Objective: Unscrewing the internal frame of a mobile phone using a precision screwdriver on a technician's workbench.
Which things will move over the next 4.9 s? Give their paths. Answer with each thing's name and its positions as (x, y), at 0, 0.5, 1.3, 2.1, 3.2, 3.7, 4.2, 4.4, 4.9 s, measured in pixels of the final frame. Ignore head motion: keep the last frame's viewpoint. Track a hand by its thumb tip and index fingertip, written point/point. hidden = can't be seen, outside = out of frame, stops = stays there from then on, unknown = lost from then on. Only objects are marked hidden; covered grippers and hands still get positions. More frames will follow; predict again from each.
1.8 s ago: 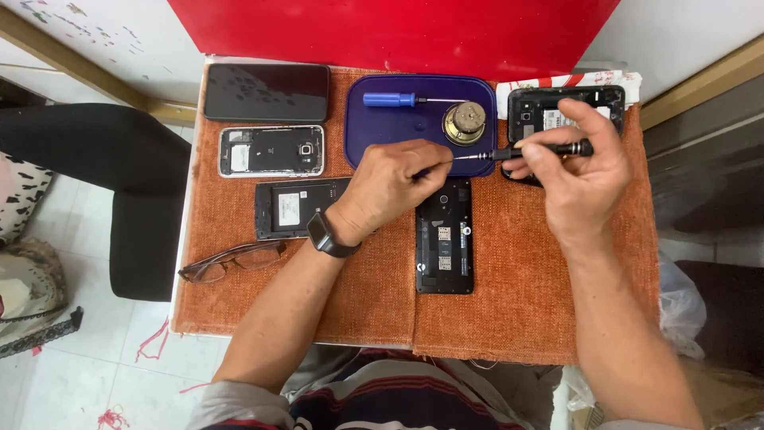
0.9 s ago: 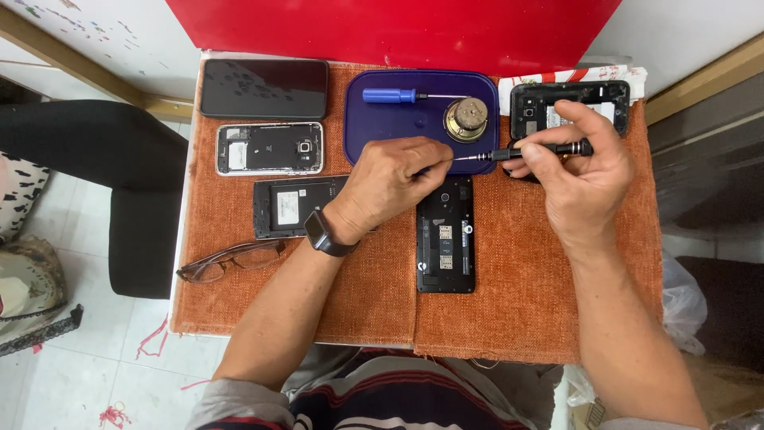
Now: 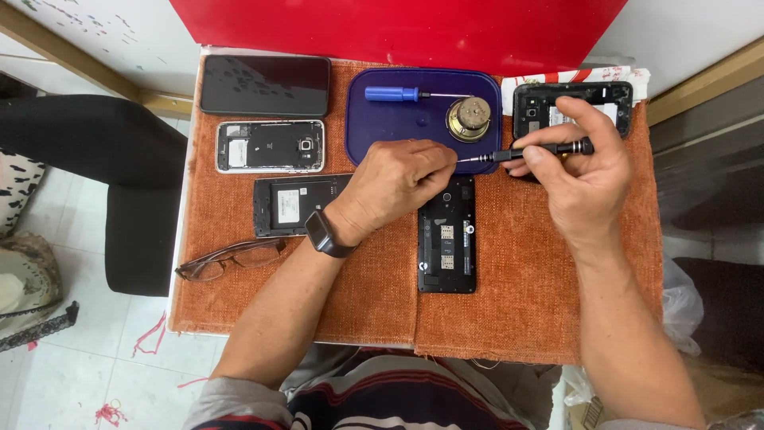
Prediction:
black precision screwdriver: (525, 152) (531, 149) (520, 156) (523, 150) (469, 202) (463, 207) (461, 206) (457, 206) (439, 205)
left hand: (452, 160)/(452, 162) (449, 161)/(451, 162) (448, 165)/(450, 161) (433, 160)/(432, 140) (418, 296)/(428, 273) stops
right hand: (530, 146)/(555, 102) (536, 138)/(562, 101) (524, 148)/(542, 113) (529, 140)/(548, 104) (465, 194)/(467, 168) (456, 200)/(459, 173) (455, 194)/(456, 172) (453, 197)/(451, 174) (439, 200)/(424, 175)

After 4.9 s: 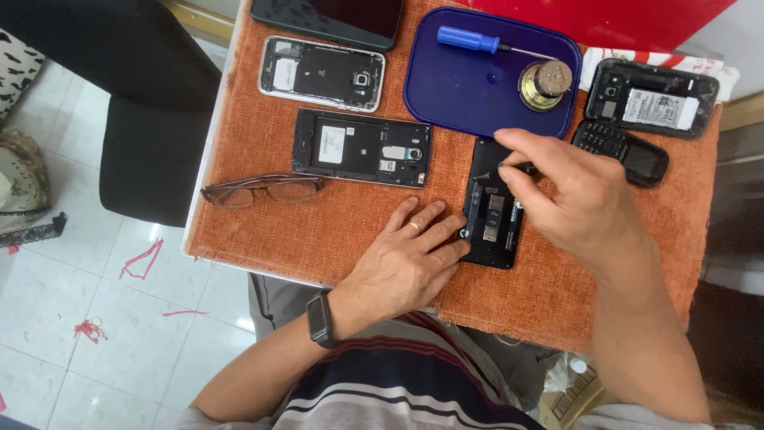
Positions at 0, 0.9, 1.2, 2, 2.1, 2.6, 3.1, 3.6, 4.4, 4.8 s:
black precision screwdriver: (509, 171) (514, 177) (510, 179) (498, 172) (504, 169) (492, 177) (501, 165) (498, 177) (498, 182) (503, 178)
left hand: (458, 263)/(467, 246) (459, 262)/(469, 245) (457, 263)/(469, 245) (458, 271)/(474, 239) (460, 270)/(472, 240) (458, 271)/(475, 238) (459, 274)/(481, 238) (459, 269)/(476, 241) (460, 271)/(480, 245) (466, 289)/(478, 258)
right hand: (507, 165)/(501, 134) (507, 173)/(505, 145) (501, 174)/(494, 147) (501, 176)/(474, 149) (489, 176)/(495, 155) (488, 174)/(461, 151) (479, 159)/(477, 138) (490, 175)/(479, 153) (494, 184)/(471, 136) (490, 171)/(480, 141)

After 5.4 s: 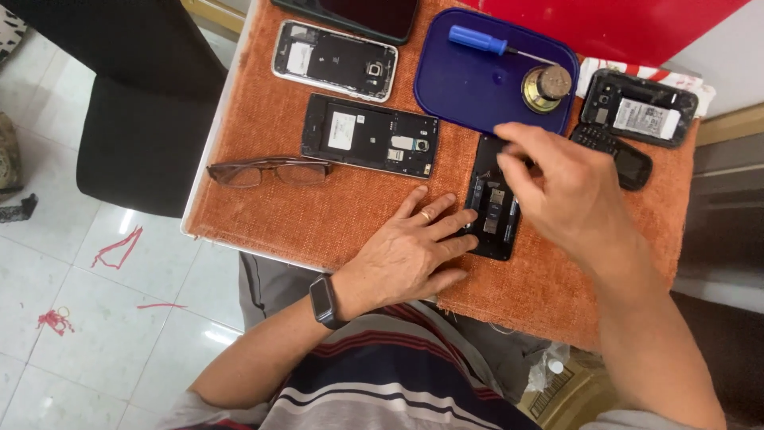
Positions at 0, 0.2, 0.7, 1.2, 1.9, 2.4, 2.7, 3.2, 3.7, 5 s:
black precision screwdriver: (518, 162) (510, 165) (511, 169) (515, 161) (513, 164) (507, 174) (503, 168) (487, 181) (498, 163) (509, 132)
left hand: (465, 274)/(474, 242) (464, 275)/(474, 241) (465, 270)/(475, 240) (465, 268)/(475, 241) (466, 268)/(475, 240) (466, 267)/(476, 240) (465, 262)/(475, 234) (458, 257)/(472, 237) (460, 255)/(469, 237) (458, 271)/(470, 245)
right hand: (505, 157)/(500, 128) (496, 165)/(492, 140) (502, 168)/(484, 145) (495, 160)/(498, 135) (500, 174)/(495, 130) (501, 169)/(487, 150) (495, 161)/(486, 145) (467, 164)/(455, 154) (490, 157)/(470, 135) (492, 133)/(491, 110)

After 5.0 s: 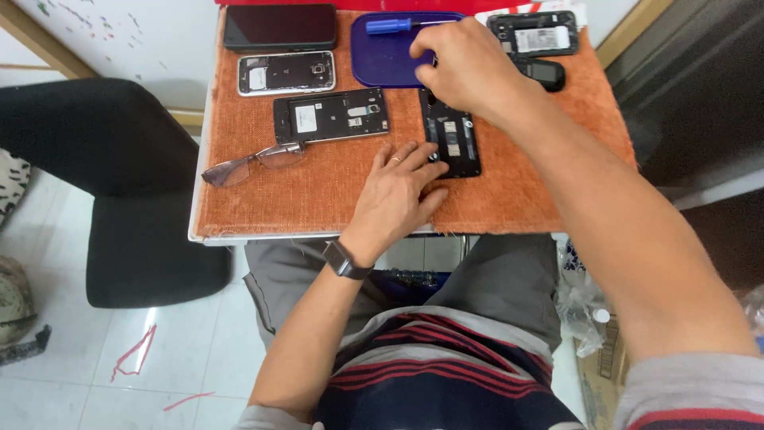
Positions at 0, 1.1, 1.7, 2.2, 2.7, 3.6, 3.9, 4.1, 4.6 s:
black precision screwdriver: (434, 62) (449, 70) (441, 69) (434, 68) (423, 74) hidden hidden hidden hidden
left hand: (444, 191)/(444, 166) (442, 173)/(439, 152) (447, 176)/(440, 154) (444, 171)/(438, 154) (443, 168)/(437, 153) (447, 175)/(443, 158) stops
right hand: (422, 67)/(415, 53) (440, 78)/(415, 60) (424, 79)/(397, 61) (425, 69)/(409, 59) (417, 81)/(403, 62) (441, 105)/(409, 95) (443, 102)/(411, 96) (425, 73)/(429, 75) (438, 112)/(410, 96)

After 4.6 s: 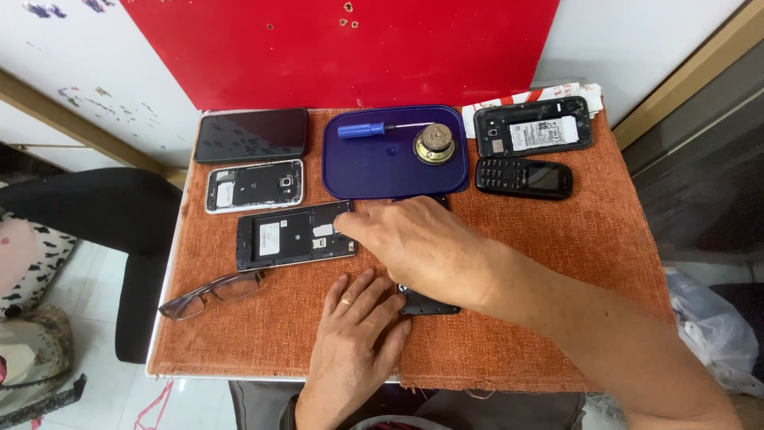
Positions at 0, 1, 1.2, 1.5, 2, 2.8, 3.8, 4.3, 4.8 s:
black precision screwdriver: hidden (398, 204) (398, 208) (393, 208) (396, 201) (385, 222) (390, 216) (388, 210) hidden
right hand: (399, 248)/(361, 238) (380, 210)/(363, 191) (392, 212)/(363, 198) (388, 205)/(350, 191) (372, 201)/(376, 196) (387, 217)/(340, 207) (379, 215)/(357, 205) (378, 208)/(347, 186) (379, 224)/(353, 195)

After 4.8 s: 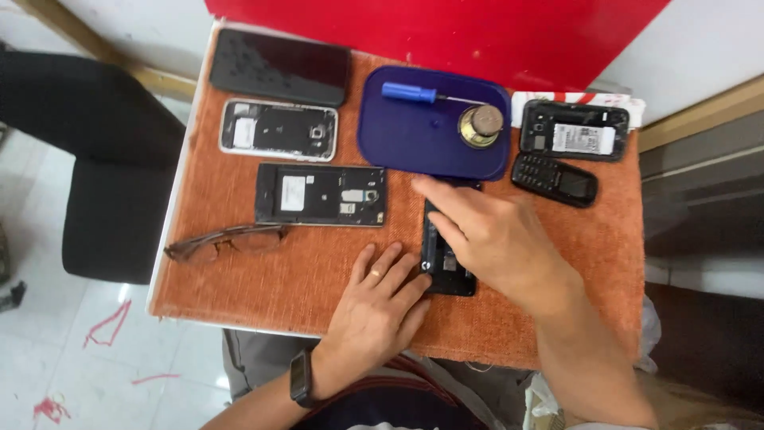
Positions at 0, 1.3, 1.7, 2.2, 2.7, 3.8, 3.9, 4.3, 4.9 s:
black precision screwdriver: hidden (558, 135) (557, 134) (548, 139) (551, 137) (541, 149) (541, 152) (531, 198) (539, 243)
right hand: (433, 212)/(417, 180) (566, 122)/(586, 98) (573, 118)/(585, 106) (557, 121)/(572, 107) (565, 122)/(579, 106) (549, 132)/(561, 112) (548, 138)/(560, 115) (538, 196)/(556, 153) (544, 240)/(564, 218)

